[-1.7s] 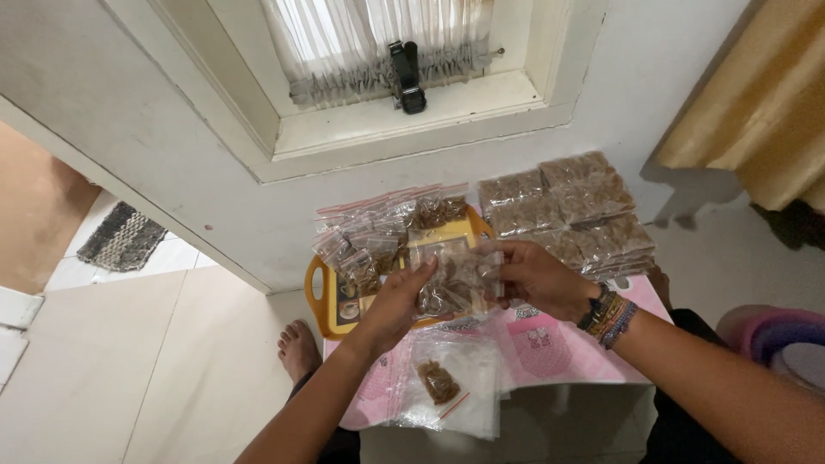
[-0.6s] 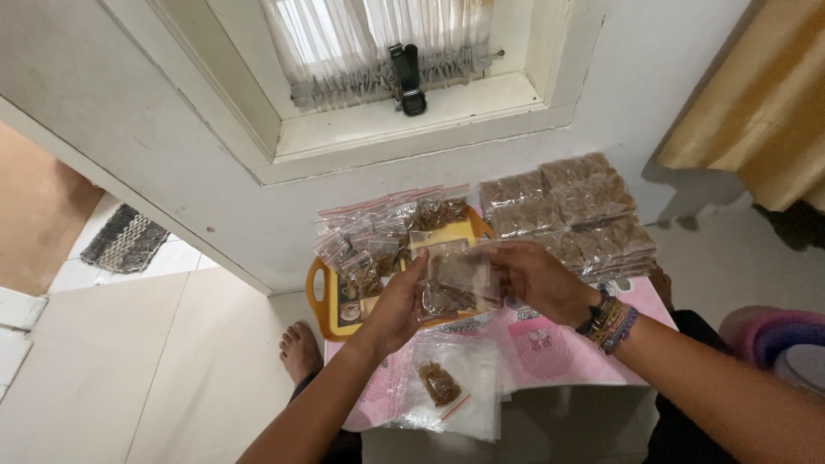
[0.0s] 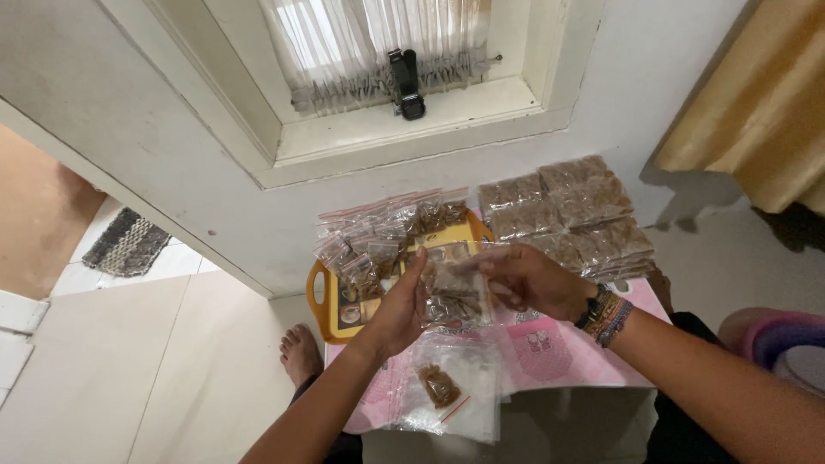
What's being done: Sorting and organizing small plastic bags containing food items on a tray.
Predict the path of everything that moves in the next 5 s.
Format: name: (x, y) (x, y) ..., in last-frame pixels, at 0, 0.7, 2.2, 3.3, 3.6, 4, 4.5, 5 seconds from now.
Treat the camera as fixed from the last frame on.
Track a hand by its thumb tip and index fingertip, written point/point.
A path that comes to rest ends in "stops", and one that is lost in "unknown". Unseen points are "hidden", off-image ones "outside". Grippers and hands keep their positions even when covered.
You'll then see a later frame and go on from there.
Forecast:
clear zip bag holding brown food packets: (454, 287) (452, 289) (369, 237) (397, 260) (427, 267) (433, 275) (440, 278) (446, 280)
small clear packet of brown food: hidden hidden hidden (491, 229) (492, 239) (487, 250) (476, 260) (475, 261)
left hand: (420, 246)/(426, 263) (440, 275)/(444, 287) (367, 237)/(366, 232) (404, 258)/(402, 251) (430, 269)/(426, 254) (445, 275)/(441, 263) (450, 268)/(449, 269) (443, 253)/(447, 276)
right hand: (482, 264)/(462, 268) (486, 275)/(466, 261) (371, 305)/(387, 295) (501, 223)/(505, 208) (498, 234)/(504, 217) (495, 246)/(494, 234) (487, 247)/(478, 240) (494, 234)/(490, 232)

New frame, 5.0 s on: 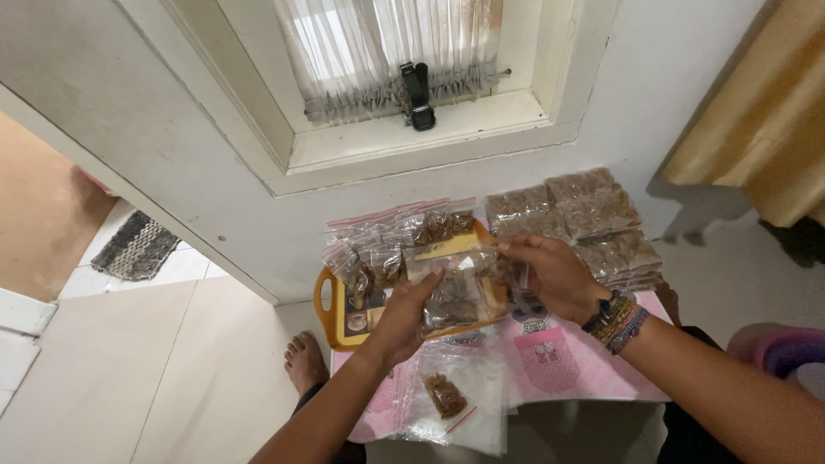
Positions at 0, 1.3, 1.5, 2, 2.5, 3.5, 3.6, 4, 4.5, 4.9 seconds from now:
small clear packet of brown food: (482, 271) (475, 277) (475, 280) (467, 301) hidden hidden hidden hidden hidden hidden
left hand: (451, 262)/(455, 284) (442, 261)/(460, 274) (441, 260)/(462, 273) (451, 266)/(473, 278) (456, 276)/(468, 284) (450, 266)/(465, 277) (456, 265)/(467, 280) (467, 276)/(471, 288) (450, 266)/(462, 277) (436, 254)/(465, 270)
right hand: (501, 244)/(497, 242) (487, 260)/(484, 249) (485, 262)/(479, 251) (473, 267)/(470, 265) (479, 272)/(473, 256) (480, 276)/(471, 268) (480, 274)/(470, 267) (482, 279)/(467, 267) (492, 279)/(479, 264) (480, 283)/(473, 272)

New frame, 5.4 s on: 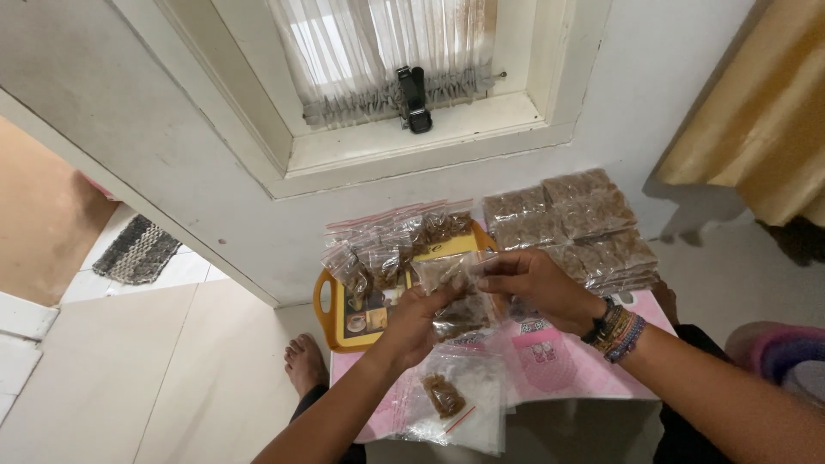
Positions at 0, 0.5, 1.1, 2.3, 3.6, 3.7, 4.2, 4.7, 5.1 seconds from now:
left hand: (463, 279)/(465, 285) (470, 287)/(467, 279) (469, 286)/(470, 284) (461, 271)/(465, 280) (450, 269)/(461, 274) (452, 271)/(462, 275) (447, 266)/(463, 271) (455, 269)/(473, 274) (462, 280)/(471, 278)
right hand: (478, 284)/(471, 274) (470, 286)/(463, 278) (470, 279)/(468, 282) (492, 293)/(481, 274) (489, 284)/(479, 272) (485, 284)/(477, 271) (484, 279)/(482, 262) (480, 290)/(472, 266) (486, 279)/(479, 251)

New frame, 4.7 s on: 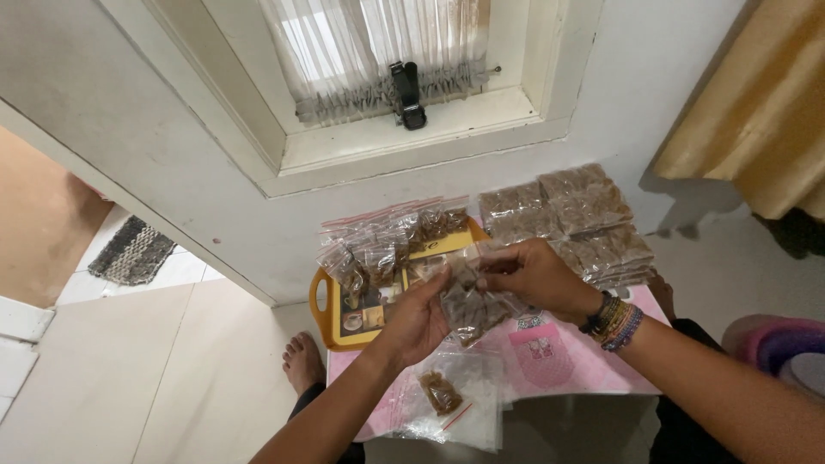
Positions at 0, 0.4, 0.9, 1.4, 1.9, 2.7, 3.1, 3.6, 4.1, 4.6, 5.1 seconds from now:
clear zip bag holding brown food packets: (467, 296) (464, 291) (447, 272) (439, 266) (442, 270) (446, 265) (445, 266) (459, 278) (459, 279) stops
left hand: (451, 267)/(468, 272) (457, 278)/(467, 276) (446, 271)/(446, 263) (441, 265)/(439, 255) (443, 260)/(438, 252) (444, 257)/(444, 265) (440, 251)/(441, 258) (448, 281)/(447, 276) (455, 273)/(452, 267) (458, 273)/(453, 274) (445, 277)/(442, 278)
right hand: (476, 288)/(468, 264) (482, 276)/(474, 249) (503, 235)/(494, 220) (452, 271)/(451, 274) (457, 272)/(458, 276) (466, 261)/(478, 278) (464, 258)/(480, 275) (478, 266)/(477, 267) (473, 271)/(468, 263) (477, 280)/(471, 263) (485, 269)/(476, 260)

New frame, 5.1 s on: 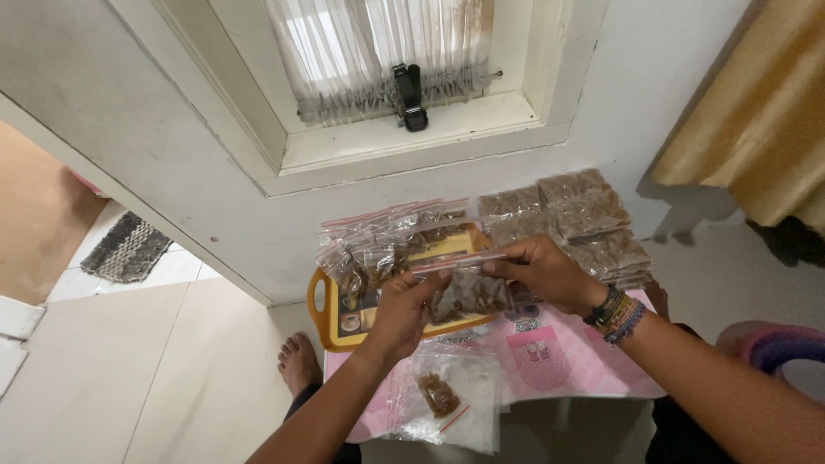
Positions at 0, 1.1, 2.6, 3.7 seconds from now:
clear zip bag holding brown food packets: (463, 285) (462, 282) (483, 282) (456, 278)
left hand: (445, 278)/(442, 279) (418, 270)/(429, 262) (461, 309)/(483, 290) (452, 287)/(445, 278)
right hand: (485, 270)/(477, 261) (510, 259)/(487, 252) (489, 241)/(497, 279) (480, 268)/(477, 268)

